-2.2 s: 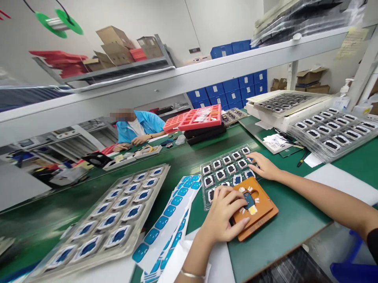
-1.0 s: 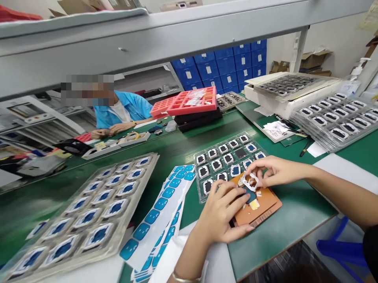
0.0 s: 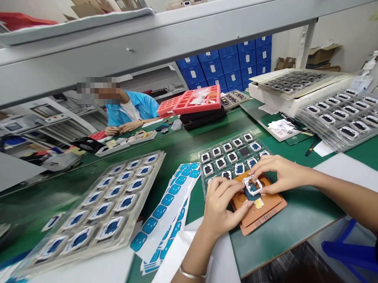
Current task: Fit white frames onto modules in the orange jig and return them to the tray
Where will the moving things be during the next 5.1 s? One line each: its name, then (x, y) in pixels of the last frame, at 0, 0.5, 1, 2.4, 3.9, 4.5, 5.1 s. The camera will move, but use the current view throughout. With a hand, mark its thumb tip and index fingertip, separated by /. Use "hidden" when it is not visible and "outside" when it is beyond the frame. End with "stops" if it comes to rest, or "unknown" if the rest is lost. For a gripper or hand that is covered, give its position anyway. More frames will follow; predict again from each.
white plastic frame: (253, 186) (251, 190) (251, 190) (260, 166) (253, 144) (254, 145) (256, 146)
white plastic frame: (248, 138) (248, 138) (248, 138) (248, 138) (248, 138) (248, 135) (258, 133)
blue adhesive film piece: hidden hidden hidden hidden hidden (244, 185) (254, 193)
sheet of blue stickers: (165, 208) (165, 208) (165, 208) (164, 212) (153, 222) (163, 210) (163, 210)
left hand: (252, 201)/(246, 189) (256, 203)/(245, 184) (257, 204)/(246, 189) (194, 179)/(183, 173) (187, 182)/(192, 177) (233, 189)/(241, 189) (252, 210)/(255, 200)
right hand: (260, 193)/(253, 185) (257, 200)/(248, 189) (254, 202)/(254, 194) (266, 168)/(253, 161) (247, 145)/(245, 142) (248, 145)/(246, 142) (252, 142)/(258, 142)

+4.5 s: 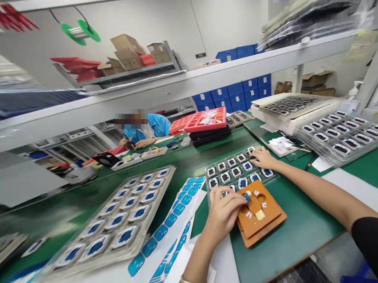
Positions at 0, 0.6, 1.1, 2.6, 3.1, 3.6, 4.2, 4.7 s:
white plastic frame: (251, 151) (259, 149) (257, 186) (254, 200) (254, 201) (257, 198) stops
blue adhesive film piece: (247, 197) (256, 204) (256, 205) hidden hidden hidden hidden hidden
sheet of blue stickers: (170, 223) (170, 223) (170, 223) (170, 223) (170, 223) (170, 223) (169, 229) (168, 234)
left hand: (237, 201)/(244, 201) (255, 220)/(257, 212) (255, 220)/(257, 208) (254, 212)/(247, 196) (255, 214)/(248, 201) (257, 222)/(251, 188) (198, 191)/(197, 188) (199, 195)/(190, 187)
right hand: (251, 161)/(249, 157) (254, 157)/(259, 157) (259, 193)/(252, 184) (260, 211)/(254, 202) (260, 211)/(257, 203) (261, 211)/(251, 191) (264, 209)/(250, 190) (265, 203)/(252, 187)

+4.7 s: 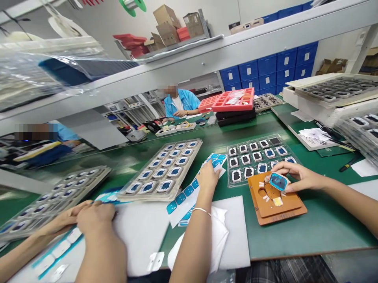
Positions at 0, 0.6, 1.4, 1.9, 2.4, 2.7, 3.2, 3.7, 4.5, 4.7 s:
white plastic frame: (279, 182) (287, 159) (285, 161) (284, 160) (285, 159) (286, 150) (277, 139) stops
white plastic frame: (264, 144) (264, 144) (264, 144) (264, 144) (264, 144) (264, 144) (264, 144) (261, 145) (282, 171) (283, 171)
left hand: (219, 169)/(212, 161) (217, 169)/(213, 163) (221, 164)/(216, 158) (271, 197)/(269, 189) (270, 206)/(272, 191) (273, 214)/(274, 194) (272, 211)/(274, 195) (273, 212)/(274, 196) (269, 211)/(274, 195) (267, 209)/(274, 193)
right hand: (284, 192)/(272, 173) (294, 162)/(280, 152) (292, 164)/(278, 154) (291, 162)/(277, 154) (292, 161)/(278, 153) (286, 153)/(284, 148) (271, 140)/(271, 136) (257, 146)/(259, 145) (285, 174)/(282, 169) (283, 178)/(281, 173)

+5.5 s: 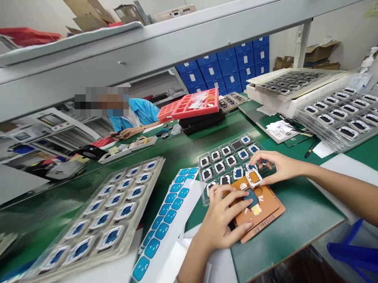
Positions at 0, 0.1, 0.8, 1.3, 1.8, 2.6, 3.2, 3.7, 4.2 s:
white plastic frame: (254, 178) (254, 179) (248, 195) (249, 195) (249, 195) (255, 183) (250, 188) stops
sheet of blue stickers: (167, 220) (167, 220) (167, 220) (167, 220) (167, 220) (167, 220) (163, 224) (162, 227) (157, 231)
left hand: (249, 223)/(253, 202) (250, 222)/(253, 202) (248, 206)/(241, 187) (249, 207)/(242, 188) (251, 207)/(243, 189) (242, 201)/(235, 174) (194, 190)/(178, 185) (192, 192)/(181, 184) (184, 192)/(175, 185)
right hand: (259, 185)/(253, 169) (260, 186)/(254, 174) (256, 204)/(248, 193) (256, 205)/(247, 194) (256, 205)/(248, 195) (261, 197)/(250, 173) (263, 188)/(250, 172) (263, 190)/(250, 175) (263, 191)/(249, 176)

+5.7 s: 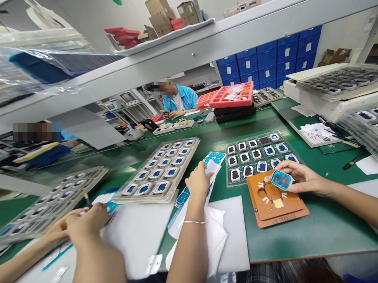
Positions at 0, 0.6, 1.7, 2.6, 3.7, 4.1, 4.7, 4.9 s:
white plastic frame: (282, 180) (281, 180) (282, 177) (283, 152) (263, 141) stops
white plastic frame: (253, 144) (253, 144) (253, 144) (253, 144) (253, 144) (253, 143) (261, 143) (272, 175)
blue adhesive film piece: hidden (205, 166) (273, 192) (276, 192) (275, 194) stops
left hand: (212, 172)/(207, 168) (209, 164)/(208, 163) (267, 198)/(274, 190) (275, 210)/(278, 194) (274, 211)/(277, 196) (271, 208)/(274, 199) (273, 213)/(275, 199) (274, 214)/(275, 198)
right hand: (287, 189)/(274, 172) (287, 190)/(274, 173) (293, 186)/(276, 168) (283, 156)/(279, 149) (260, 142)/(262, 139) (251, 149)/(250, 144) (257, 149)/(255, 143) (275, 174)/(271, 168)

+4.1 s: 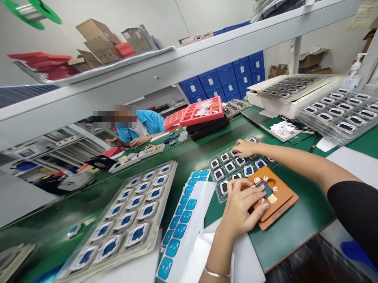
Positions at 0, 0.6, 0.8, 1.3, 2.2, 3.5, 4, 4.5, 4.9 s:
white plastic frame: (234, 151) (242, 149) (260, 173) (267, 176) (270, 177) (265, 184) (265, 184) (267, 178) (270, 172)
left hand: (267, 205)/(268, 196) (271, 209)/(268, 195) (272, 209)/(268, 194) (268, 203)/(268, 193) (263, 198)/(265, 194) (266, 197)/(256, 181) (266, 200)/(258, 180) (231, 180)/(227, 170) (211, 187)/(194, 188)
right hand: (234, 157)/(232, 152) (239, 155)/(236, 150) (262, 172)/(257, 168) (275, 190)/(269, 181) (277, 186)/(269, 178) (270, 195)/(261, 185) (271, 195)/(266, 186) (275, 196)/(264, 173) (278, 184)/(264, 168)

